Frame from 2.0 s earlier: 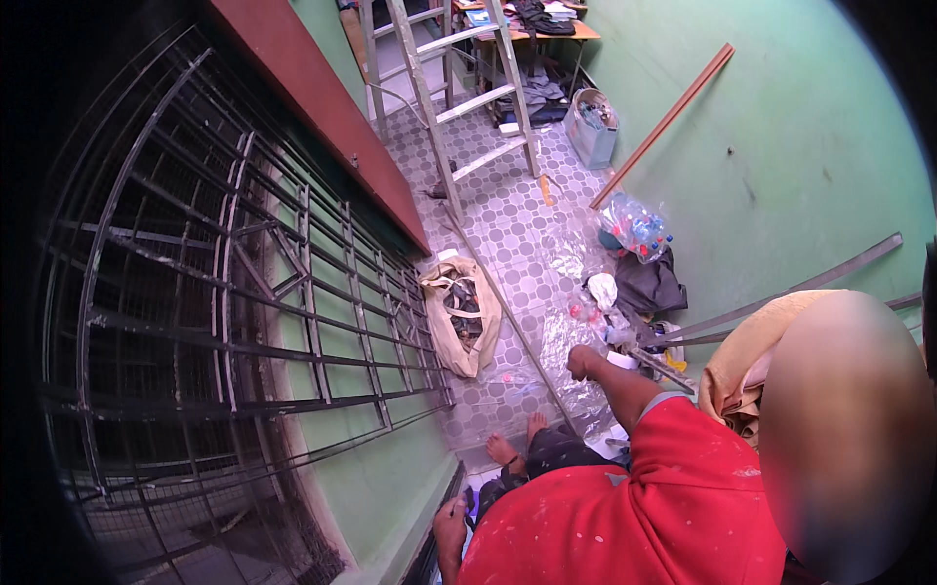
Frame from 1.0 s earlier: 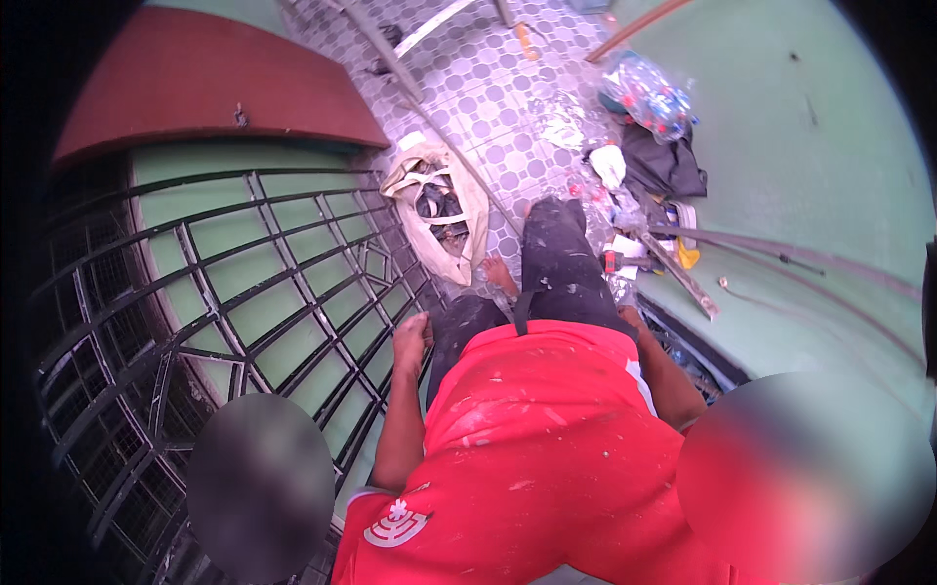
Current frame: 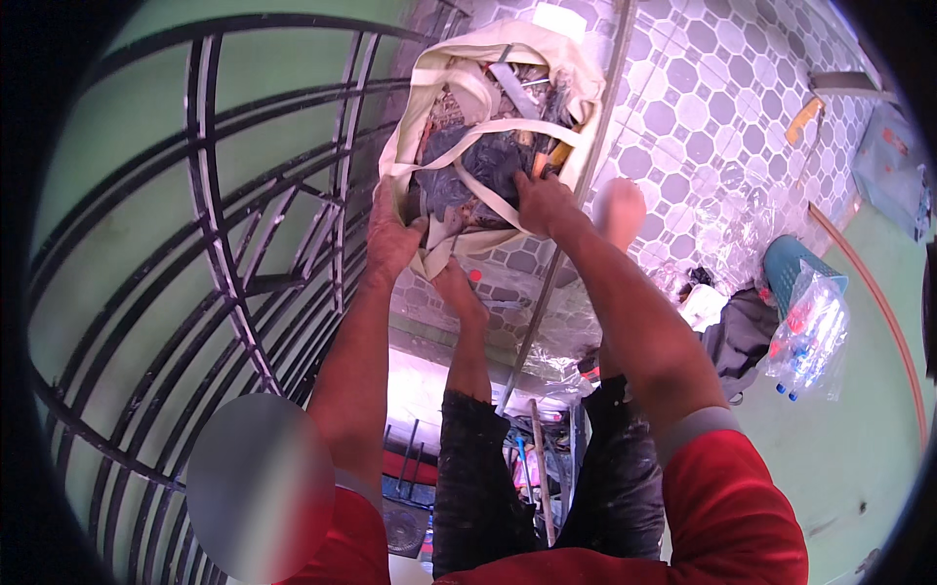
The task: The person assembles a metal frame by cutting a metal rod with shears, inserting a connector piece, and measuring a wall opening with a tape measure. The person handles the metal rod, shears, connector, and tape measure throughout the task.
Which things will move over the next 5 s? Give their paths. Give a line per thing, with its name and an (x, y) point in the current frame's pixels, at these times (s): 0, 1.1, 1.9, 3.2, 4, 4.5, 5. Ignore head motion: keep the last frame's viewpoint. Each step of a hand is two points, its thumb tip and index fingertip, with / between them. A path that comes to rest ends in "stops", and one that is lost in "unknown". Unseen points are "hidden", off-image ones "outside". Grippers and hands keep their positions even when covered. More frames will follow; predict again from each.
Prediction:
cream canvas tool bag: (488, 146) (489, 142) (484, 172) stops
left hand: (424, 223)/(384, 181) (448, 224)/(440, 179) (755, 400)/(738, 391) unknown
right hand: (522, 201)/(522, 186) (534, 201)/(565, 198) (736, 522)/(794, 447) unknown

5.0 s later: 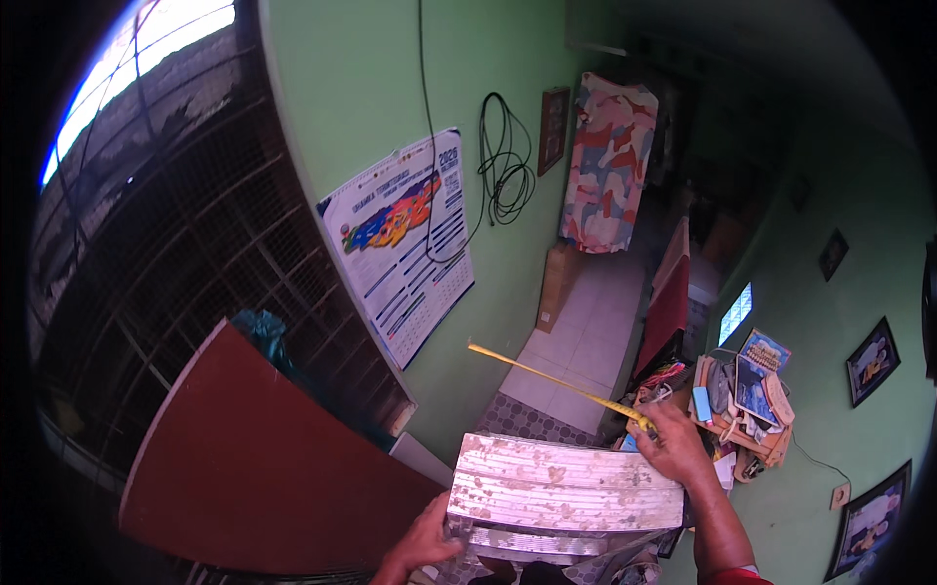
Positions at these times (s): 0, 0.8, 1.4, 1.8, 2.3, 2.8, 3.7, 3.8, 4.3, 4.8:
yellow tape measure: (646, 424) (646, 436) (644, 420) (735, 288) hidden hidden (880, 122) hidden hidden hidden
left hand: (458, 532)/(459, 494) (554, 480)/(517, 452) (538, 471)/(517, 448) (653, 291)/(632, 288) unknown
right hand: (635, 435)/(641, 411) (634, 441)/(638, 423) (641, 428)/(637, 411) (714, 294)/(717, 281) unknown

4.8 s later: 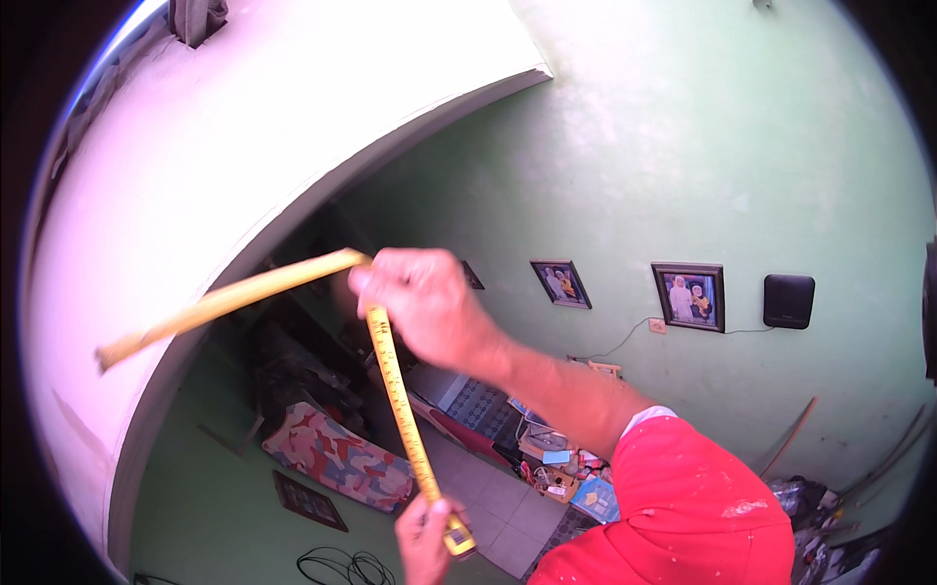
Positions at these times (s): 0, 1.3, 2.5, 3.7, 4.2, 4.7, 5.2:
yellow tape measure: (457, 537) (124, 512) (121, 463) (132, 446) hidden hidden hidden
left hand: (435, 499)/(453, 507) (103, 449)/(107, 479) (98, 407)/(101, 443) (120, 389)/(114, 423) unknown
right hand: (354, 282)/(364, 312) (474, 85)/(472, 86) (479, 71)/(481, 77) (118, 360)/(129, 338) (114, 361)/(137, 349) (125, 341)/(147, 324) (122, 342)/(145, 323)

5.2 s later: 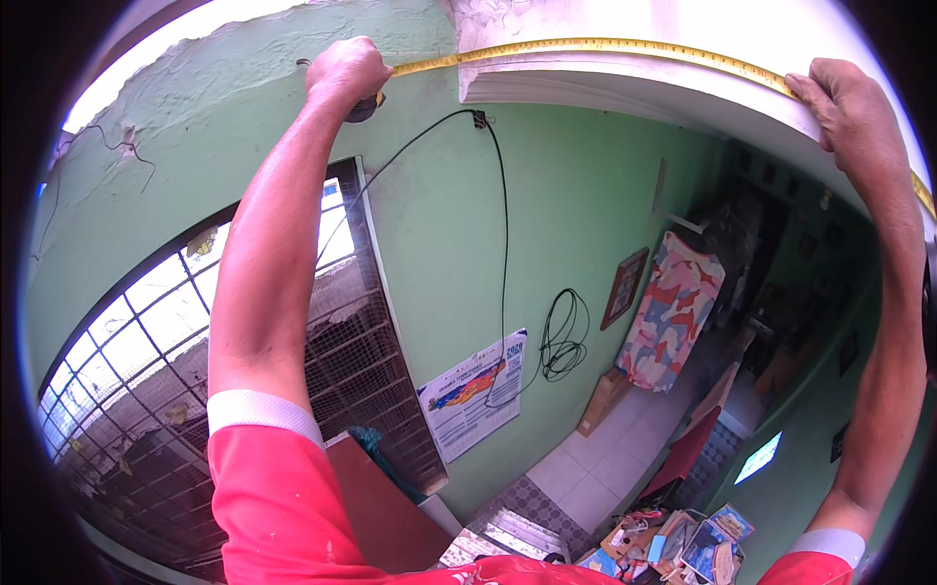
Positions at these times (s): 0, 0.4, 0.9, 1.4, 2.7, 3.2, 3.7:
yellow tape measure: (365, 105) (369, 102) (369, 105) (369, 106) (372, 92) (366, 114) (305, 362)
left hand: (384, 70)/(366, 68) (381, 69)/(369, 66) (390, 64)/(369, 66) (396, 65)/(373, 67) (393, 57)/(382, 58) (385, 75)/(376, 76) (364, 317)/(349, 320)
right hand: (795, 72)/(829, 106) (793, 70)/(828, 107) (798, 76)/(835, 114) (801, 75)/(835, 117) (794, 78)/(819, 75) (799, 97)/(812, 92) unknown

